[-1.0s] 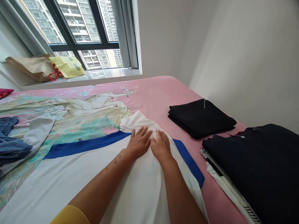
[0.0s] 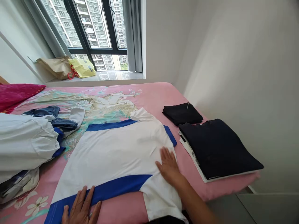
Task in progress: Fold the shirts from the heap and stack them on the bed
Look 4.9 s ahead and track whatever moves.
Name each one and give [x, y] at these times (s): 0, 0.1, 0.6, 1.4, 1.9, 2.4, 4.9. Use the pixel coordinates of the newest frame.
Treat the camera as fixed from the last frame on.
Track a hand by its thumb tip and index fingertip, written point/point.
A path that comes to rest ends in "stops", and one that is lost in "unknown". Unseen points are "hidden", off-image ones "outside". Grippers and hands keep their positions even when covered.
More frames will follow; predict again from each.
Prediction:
white T-shirt with blue panels: [121, 159] [121, 158] [120, 161] [119, 162] [119, 161] [116, 164] [117, 164]
left hand: [96, 206]/[93, 187] [96, 207]/[92, 188] [85, 218]/[85, 201] [82, 221]/[79, 202] outside/[49, 211] outside/[54, 222] outside/[58, 219]
right hand: [157, 161]/[159, 150] [166, 164]/[169, 153] [170, 165]/[170, 165] [183, 180]/[182, 168] [172, 184]/[169, 173] outside/[176, 214] outside/[175, 215]

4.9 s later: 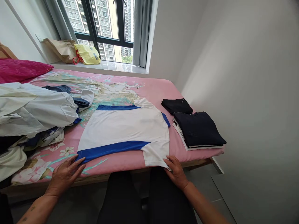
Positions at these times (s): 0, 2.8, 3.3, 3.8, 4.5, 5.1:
white T-shirt with blue panels: [126, 129] [123, 119] [124, 120] [129, 140] stops
right hand: [168, 167]/[164, 161] [162, 130]/[163, 130] [163, 130]/[165, 133] [175, 156]/[177, 160] [179, 156]/[175, 153] [187, 160]/[184, 156]

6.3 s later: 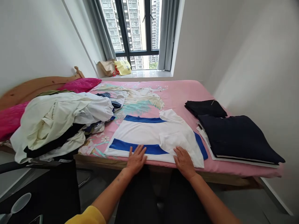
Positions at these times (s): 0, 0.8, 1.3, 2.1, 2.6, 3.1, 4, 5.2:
white T-shirt with blue panels: [152, 137] [151, 136] [149, 135] [148, 133] [150, 136] [149, 138] [149, 135] [149, 143]
left hand: [146, 156]/[147, 148] [133, 144]/[133, 140] [170, 151]/[173, 143] [169, 139]/[169, 133] [153, 131]/[153, 125] [130, 118]/[130, 114] [124, 119]/[125, 119] [115, 139]/[119, 137]
right hand: [175, 155]/[174, 149] [176, 154]/[173, 147] [176, 153]/[174, 146] [173, 135]/[175, 129] [172, 134]/[175, 128] [172, 117]/[174, 111] [175, 108]/[174, 107] [180, 147]/[177, 145]

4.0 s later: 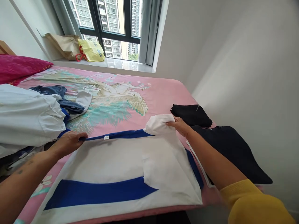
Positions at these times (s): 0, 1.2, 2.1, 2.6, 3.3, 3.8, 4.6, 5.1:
white T-shirt with blue panels: [128, 168] [128, 183] [130, 182] [130, 184] [129, 172] [126, 176] [132, 178] [130, 171]
left hand: [85, 139]/[86, 139] [61, 187]/[71, 177] [72, 183]/[75, 174] [59, 192]/[72, 176] [99, 160]/[99, 149] [124, 164]/[123, 151] [173, 159]/[171, 158] [181, 177]/[182, 169]
right hand: [166, 123]/[164, 120] [174, 186]/[170, 180] [175, 198]/[168, 188] [170, 202]/[168, 191] [156, 155]/[161, 146] [180, 150]/[178, 145] [180, 177]/[173, 168] [177, 153]/[172, 142]

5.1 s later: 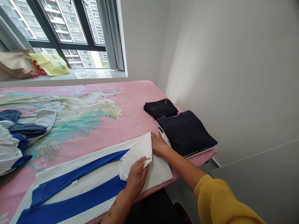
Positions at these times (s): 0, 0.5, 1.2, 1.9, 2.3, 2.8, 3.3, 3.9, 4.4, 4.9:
white T-shirt with blue panels: [102, 176] [101, 177] [101, 176] [100, 178] [102, 180] [104, 181] [110, 175] [119, 164] [118, 165] [121, 164]
left hand: [147, 165]/[150, 158] [149, 173]/[151, 163] [136, 155]/[131, 145] [139, 181]/[142, 170] [157, 174]/[157, 165] [159, 171]/[158, 165] [152, 142]/[150, 139] [152, 132]/[150, 131] [151, 132]/[150, 130] [155, 132]/[155, 131]
right hand: [149, 146]/[144, 138] [155, 132]/[155, 132] [152, 131]/[154, 131] [166, 160]/[165, 161] [176, 165]/[172, 163] [172, 181]/[169, 178] [172, 179]/[168, 176] [173, 177]/[169, 176] stops

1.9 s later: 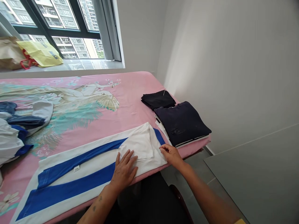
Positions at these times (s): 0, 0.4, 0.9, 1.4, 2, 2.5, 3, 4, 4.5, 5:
white T-shirt with blue panels: [98, 164] [100, 165] [102, 166] [108, 161] [116, 151] [115, 152] [117, 151] [114, 154] [113, 154] [107, 158]
left hand: [135, 166]/[138, 157] [152, 160]/[152, 152] [154, 157]/[153, 152] [147, 131]/[146, 129] [148, 122]/[146, 121] [148, 123]/[146, 121] [151, 123]/[151, 122] [150, 142]/[152, 143] [155, 143]/[156, 137] [144, 144]/[145, 142]
right hand: [161, 147]/[159, 149] [170, 152]/[166, 150] [166, 165]/[163, 163] [165, 164]/[162, 161] [166, 162]/[163, 162] [167, 162]/[163, 161] [166, 161]/[162, 161] [166, 162]/[163, 161] [166, 156]/[166, 163] [166, 158]/[165, 161]

